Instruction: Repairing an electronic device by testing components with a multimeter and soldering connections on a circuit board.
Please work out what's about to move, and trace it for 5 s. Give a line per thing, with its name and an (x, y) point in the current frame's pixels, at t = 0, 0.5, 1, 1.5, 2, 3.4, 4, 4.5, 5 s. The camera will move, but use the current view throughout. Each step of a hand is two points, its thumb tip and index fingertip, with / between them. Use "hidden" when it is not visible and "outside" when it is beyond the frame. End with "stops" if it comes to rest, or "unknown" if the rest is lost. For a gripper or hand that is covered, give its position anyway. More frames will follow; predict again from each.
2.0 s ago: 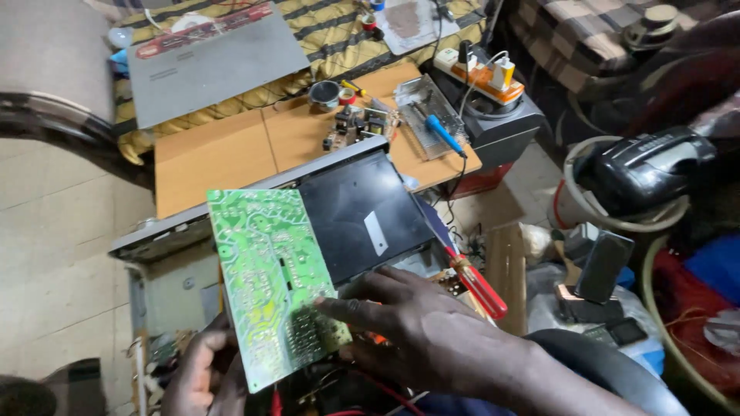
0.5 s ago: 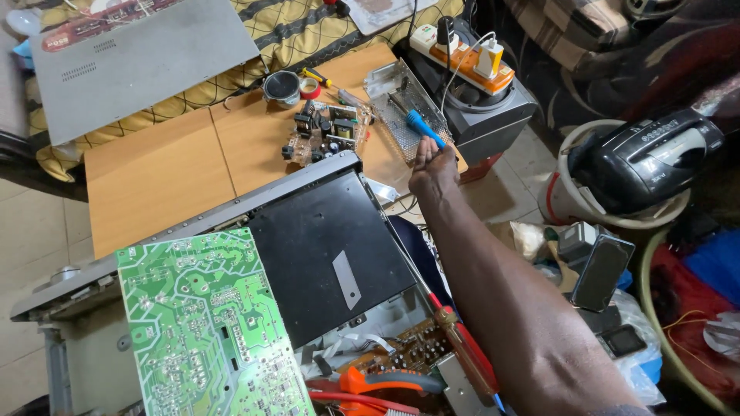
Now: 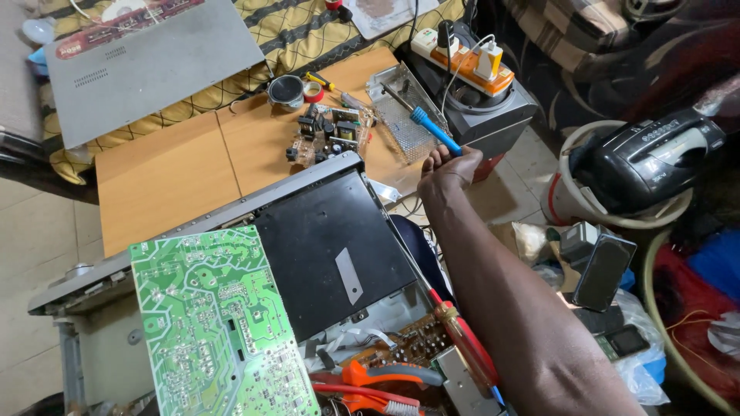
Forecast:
green circuit board: hidden (239, 341) (236, 355) stops
blue soldering iron: (423, 120) (409, 97) (373, 398) outside outside outside outside stops
right hand: (465, 147)/(450, 149) (469, 104)/(462, 123) (438, 309)/(419, 323) (404, 339)/(375, 354) (393, 347)/(376, 363) (399, 342)/(385, 381) (392, 352)/(385, 407) (392, 352)/(382, 395) (389, 354)/(375, 394)

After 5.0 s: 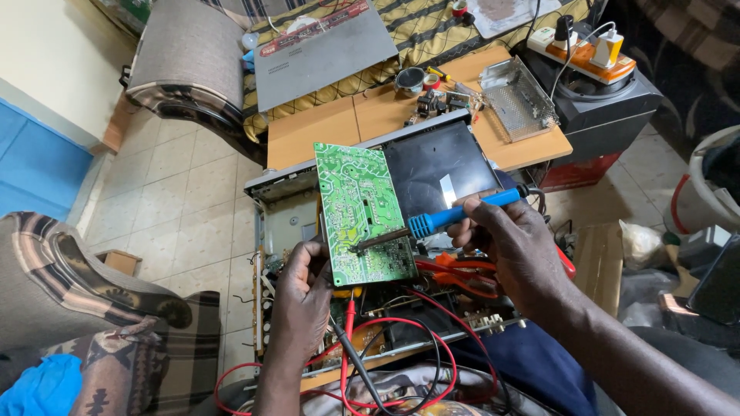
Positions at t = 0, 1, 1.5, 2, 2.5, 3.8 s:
blue soldering iron: (432, 222) (431, 222) (439, 219) (442, 218) (446, 214) (565, 120)
left hand: (339, 264)/(340, 254) (339, 266)/(339, 254) (340, 268)/(338, 259) (324, 266)/(327, 259) (318, 264)/(325, 256) (330, 266)/(333, 253)
right hand: (469, 201)/(455, 230) (467, 201)/(463, 225) (480, 198)/(465, 219) (480, 197)/(469, 221) (493, 194)/(475, 201) (625, 143)/(602, 148)

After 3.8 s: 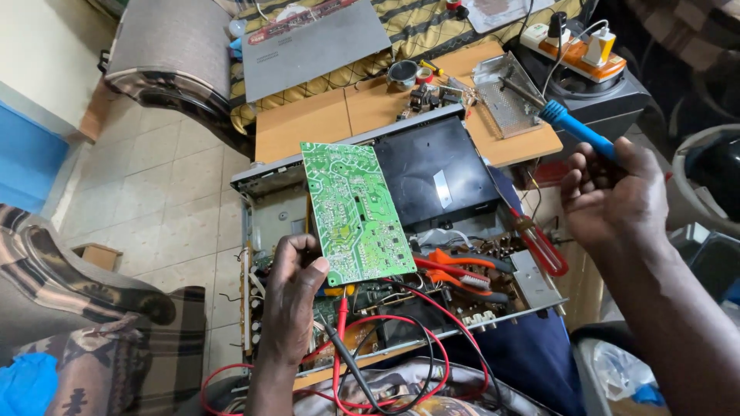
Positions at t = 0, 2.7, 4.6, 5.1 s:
green circuit board: (355, 211) (352, 232) (354, 202) (354, 202)
blue soldering iron: (562, 118) (505, 76) (504, 91) (504, 91)
black multimeter probe: (343, 354) hidden (378, 295) (415, 217)
left hand: (323, 264)/(326, 251) (323, 292)/(327, 287) (302, 269)/(302, 260) (358, 368)/(351, 343)
right hand: (621, 143)/(598, 147) (494, 102)/(513, 105) (416, 348)/(401, 345) (411, 240)/(403, 211)

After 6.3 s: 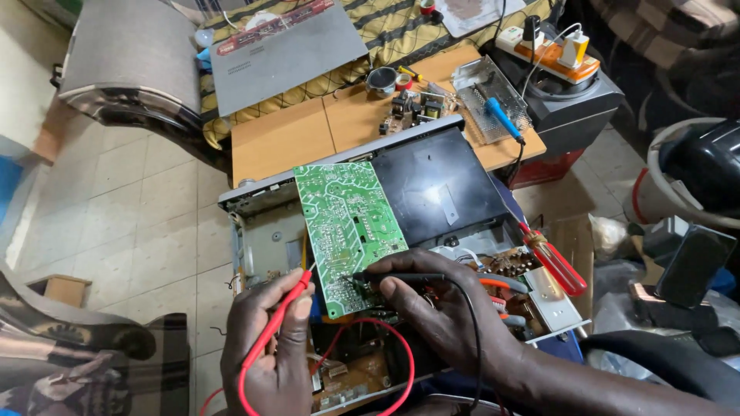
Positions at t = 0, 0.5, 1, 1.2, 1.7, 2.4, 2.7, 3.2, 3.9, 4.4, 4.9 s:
green circuit board: (350, 235) (350, 235) (350, 235) (350, 235) (350, 235) (351, 231) (364, 211) (373, 202) (375, 199) (370, 212) (361, 224)
red multimeter probe: (287, 303) (287, 314) (289, 313) (289, 313) (289, 313) (279, 304) (294, 290) (340, 279) (342, 273) (304, 308) (279, 332)
black multimeter probe: (388, 277) (389, 280) (390, 279) (391, 279) (394, 276) (399, 250) (424, 233) (437, 227) (437, 226) (424, 232) (410, 238)
left hand: (299, 302)/(295, 275) (304, 308)/(308, 288) (307, 307)/(311, 286) (307, 307)/(311, 286) (306, 306)/(311, 286) (300, 294)/(305, 276) (327, 277)/(326, 257) (374, 258)/(377, 244) (365, 248)/(376, 256) (346, 257)/(354, 271) (300, 290)/(321, 283)
right hand: (383, 281)/(370, 275) (384, 285)/(371, 277) (384, 283)/(372, 277) (385, 284)/(372, 277) (393, 281)/(374, 268) (389, 311)/(379, 271) (400, 292)/(398, 257) (420, 282)/(410, 249) (414, 283)/(408, 247) (399, 300)/(399, 257) (392, 309)/(391, 270)

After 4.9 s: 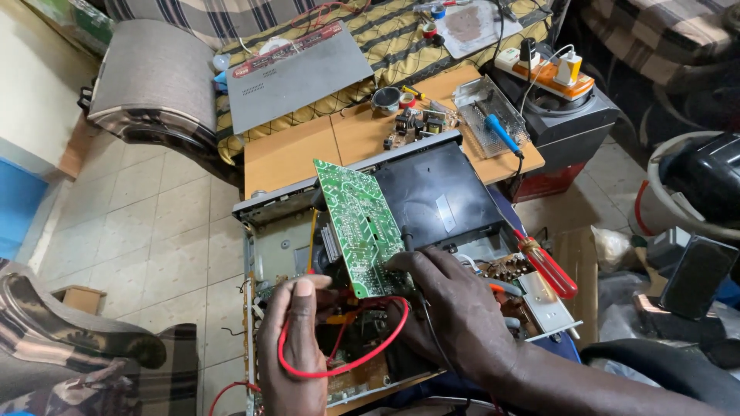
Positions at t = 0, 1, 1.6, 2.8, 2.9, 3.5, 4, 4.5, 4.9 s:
green circuit board: (363, 229) (352, 235) stops
red multimeter probe: (287, 324) (284, 330) (285, 336) (290, 334) (291, 336) (290, 341) (288, 342) (268, 358) (295, 364)
black multimeter probe: (408, 240) (398, 252) (389, 257) (386, 276) (386, 276) (386, 275) (387, 274) (367, 320) (370, 319)
left hand: (306, 287)/(327, 283) (302, 309)/(320, 301) (304, 315)/(312, 309) (304, 313)/(309, 312) (305, 314)/(310, 312) (307, 317)/(312, 313) (306, 317)/(311, 314) (281, 342)/(281, 329) (309, 345)/(310, 333)
right hand: (391, 305)/(390, 270) (380, 308)/(379, 277) (376, 312)/(374, 283) (378, 277)/(366, 272) (379, 275)/(366, 272) (378, 277)/(367, 271) (381, 275)/(373, 272) (373, 325)/(360, 319) (380, 326)/(370, 315)

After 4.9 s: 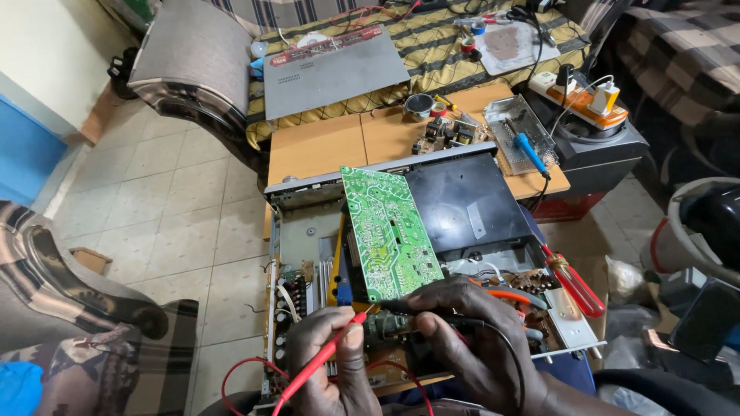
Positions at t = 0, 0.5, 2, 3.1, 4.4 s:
red multimeter probe: (333, 346) (345, 354) (422, 282) (422, 282) (415, 403)
black multimeter probe: (414, 310) (395, 335) (302, 341) (307, 347) (329, 370)
left hand: (350, 329)/(347, 318) (358, 362)/(361, 324) (330, 303)/(334, 303) (344, 305)/(343, 304) (365, 369)/(365, 342)
right hand: (425, 318)/(412, 307) (414, 351)/(403, 329) (413, 282)/(401, 273) (415, 283)/(401, 274) (423, 415)/(409, 402)

